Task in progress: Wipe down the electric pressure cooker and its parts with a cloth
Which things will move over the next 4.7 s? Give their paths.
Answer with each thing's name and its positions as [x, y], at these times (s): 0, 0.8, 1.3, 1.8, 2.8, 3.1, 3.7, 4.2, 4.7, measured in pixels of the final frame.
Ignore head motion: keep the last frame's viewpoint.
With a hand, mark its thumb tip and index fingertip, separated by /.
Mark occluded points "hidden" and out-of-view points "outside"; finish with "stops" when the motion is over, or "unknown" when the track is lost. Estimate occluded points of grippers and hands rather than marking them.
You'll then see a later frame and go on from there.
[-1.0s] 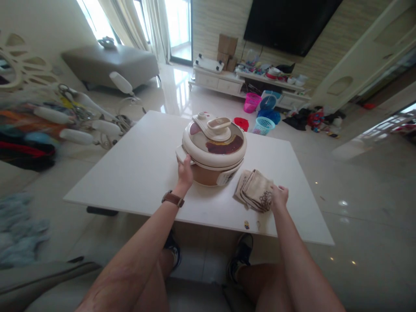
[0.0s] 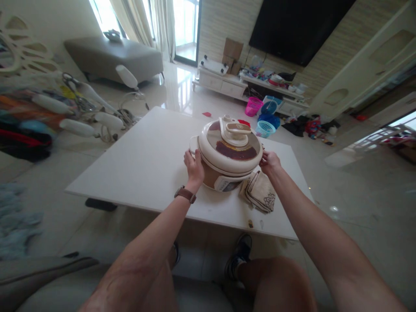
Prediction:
beige patterned cloth: [259, 191] [259, 191] [259, 191] [273, 184] [235, 144] [236, 152] [216, 142] [191, 140] [202, 171]
right hand: [259, 151]/[262, 150] [267, 154]/[269, 160] [276, 197]/[283, 198] [280, 178]/[283, 179] [232, 173]/[225, 161] [259, 196]/[258, 198] [265, 180]/[263, 179] [260, 176]/[258, 175] [256, 175]/[255, 174]

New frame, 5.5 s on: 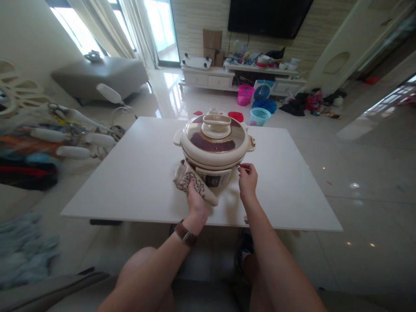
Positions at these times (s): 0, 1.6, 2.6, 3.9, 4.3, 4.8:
beige patterned cloth: [193, 183] hidden [195, 181] [166, 163] [220, 184] [285, 164]
right hand: [240, 168]/[240, 167] [246, 170]/[247, 169] [245, 167]/[245, 166] [225, 178]/[213, 188] [251, 193]/[233, 181] [271, 170]/[274, 162]

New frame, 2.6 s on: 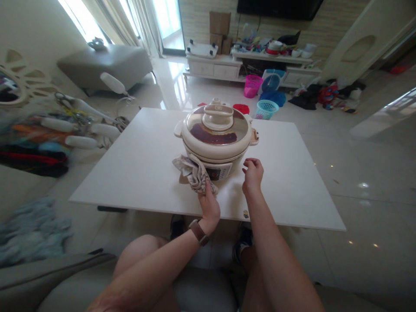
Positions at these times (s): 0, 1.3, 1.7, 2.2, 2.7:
beige patterned cloth: [194, 173] [164, 154] [219, 178] [288, 159] [241, 122]
left hand: [207, 179]/[205, 174] [131, 154]/[158, 143] [183, 164]/[217, 167] [228, 200]/[226, 202] [220, 202]/[224, 200]
right hand: [247, 162]/[247, 161] [225, 172]/[213, 182] [250, 188]/[233, 175] [274, 165]/[277, 157] [237, 145]/[240, 126]

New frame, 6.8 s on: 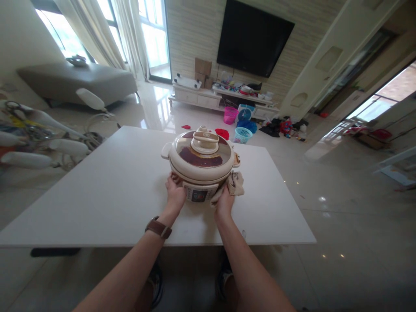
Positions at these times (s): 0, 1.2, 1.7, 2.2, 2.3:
beige patterned cloth: [232, 185] [233, 184] [229, 188] [224, 193] [224, 195]

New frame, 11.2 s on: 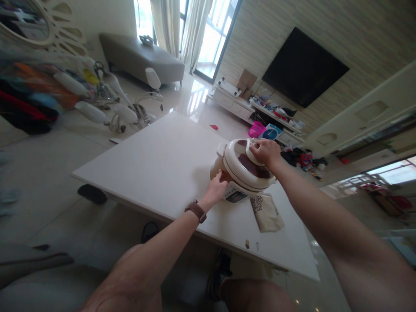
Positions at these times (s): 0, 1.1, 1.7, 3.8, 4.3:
left hand: [227, 183]/[223, 169] [225, 183]/[220, 169] [226, 183]/[220, 169] [226, 180]/[226, 171] [226, 181]/[227, 180]

